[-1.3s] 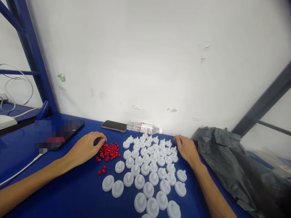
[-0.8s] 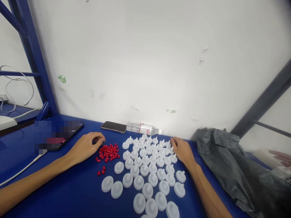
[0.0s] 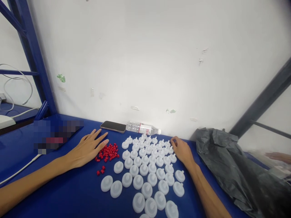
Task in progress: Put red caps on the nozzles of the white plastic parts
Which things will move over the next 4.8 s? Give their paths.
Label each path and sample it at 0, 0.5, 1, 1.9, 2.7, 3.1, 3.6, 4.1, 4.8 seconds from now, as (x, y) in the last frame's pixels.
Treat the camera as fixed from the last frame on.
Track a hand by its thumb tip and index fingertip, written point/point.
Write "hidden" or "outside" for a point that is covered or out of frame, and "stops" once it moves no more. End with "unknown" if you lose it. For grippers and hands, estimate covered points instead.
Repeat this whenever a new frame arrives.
small red cap: hidden hidden hidden (114, 136) (121, 142) stops
left hand: (106, 143)/(107, 133) (104, 141)/(106, 132) (104, 144)/(107, 134) (103, 142)/(107, 135) stops

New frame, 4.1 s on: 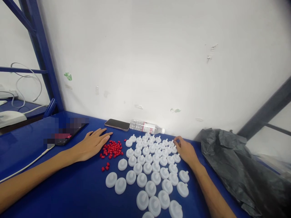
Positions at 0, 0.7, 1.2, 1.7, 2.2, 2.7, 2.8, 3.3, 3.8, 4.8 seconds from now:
right hand: (175, 142)/(175, 142) (176, 142)/(175, 142) (175, 142)/(175, 142) (175, 142)/(175, 142) (175, 142)/(175, 142) (176, 141)/(175, 142) (178, 140)/(177, 140) (182, 138)/(181, 137) (178, 139)/(178, 138) (170, 140)/(171, 143)

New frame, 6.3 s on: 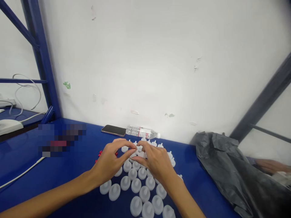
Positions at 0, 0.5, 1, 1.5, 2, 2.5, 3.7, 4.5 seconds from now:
white plastic nozzle part: (140, 152) (138, 157) (135, 155) (134, 152) (153, 143) (168, 137) hidden hidden
small red cap: (136, 148) (133, 155) (132, 151) (144, 144) (155, 138) (164, 133) hidden hidden
left hand: (135, 150)/(136, 149) (132, 157)/(134, 156) (131, 153)/(132, 152) (130, 157)/(134, 138) (131, 166)/(138, 158) (122, 144)/(126, 144) (120, 149)/(124, 149) (122, 151)/(121, 151)
right hand: (133, 159)/(139, 146) (129, 162)/(136, 150) (130, 162)/(133, 149) (132, 156)/(133, 151) (127, 163)/(125, 158) (163, 137)/(162, 134) unknown

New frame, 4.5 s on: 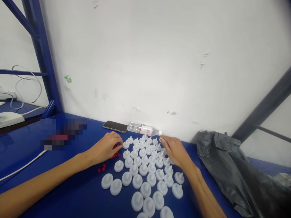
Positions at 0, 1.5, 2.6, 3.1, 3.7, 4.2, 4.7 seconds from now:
white plastic nozzle part: (161, 144) (133, 147) (150, 141) (173, 136) (161, 143) stops
white plastic nozzle part: hidden hidden hidden hidden hidden (156, 142) (158, 137)
left hand: (123, 147)/(122, 147) (129, 149)/(131, 147) (125, 143)/(131, 139) (120, 146)/(118, 146) (120, 148)/(118, 149) (122, 145)/(121, 146) (128, 144)/(127, 141)
right hand: (162, 141)/(159, 137) (135, 157)/(133, 148) (143, 144)/(144, 137) (169, 133)/(168, 134) (170, 138)/(169, 139) (158, 143)/(154, 140) (158, 138)/(156, 134)

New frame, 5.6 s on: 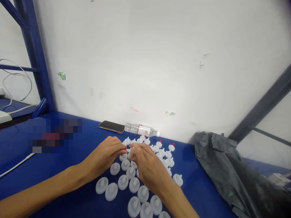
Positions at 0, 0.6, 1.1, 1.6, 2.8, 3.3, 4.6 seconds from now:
white plastic nozzle part: (133, 147) (136, 147) (167, 142) hidden (165, 145) stops
white plastic nozzle part: hidden hidden hidden hidden (143, 145) (132, 152) (129, 155)
small red cap: (126, 148) (130, 145) (169, 138) hidden hidden (167, 141) (167, 141)
left hand: (126, 151)/(125, 156) (124, 147)/(128, 147) (116, 144)/(113, 145) (115, 147)/(112, 147) (120, 144)/(122, 143) (129, 152)/(127, 151) (124, 154)/(119, 164)
right hand: (137, 156)/(129, 160) (142, 155)/(129, 151) (170, 140)/(166, 139) (165, 140)/(160, 140) (145, 150)/(141, 138) (134, 158)/(130, 148) (136, 160)/(127, 167)

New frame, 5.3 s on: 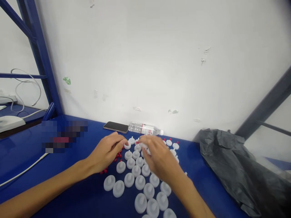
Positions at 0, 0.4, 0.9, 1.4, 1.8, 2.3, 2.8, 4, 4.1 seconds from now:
white plastic nozzle part: (144, 147) (187, 136) (179, 152) stops
white plastic nozzle part: hidden hidden hidden hidden (152, 140) (139, 151) (138, 150) (142, 148) (155, 141)
small red cap: (137, 142) (183, 134) (182, 140) (180, 148) stops
small red cap: hidden hidden hidden hidden (123, 142) (132, 149) (131, 149) (137, 147) (149, 138)
left hand: (125, 143)/(127, 149) (125, 150)/(124, 149) (124, 150)/(124, 150) (123, 148)/(123, 148) (124, 146)/(125, 146) (132, 151)/(134, 150) (132, 150)/(134, 148) (125, 148)/(129, 151) (124, 144)/(128, 145)
right hand: (146, 149)/(138, 141) (185, 135)/(184, 134) (178, 138)/(180, 143) unknown

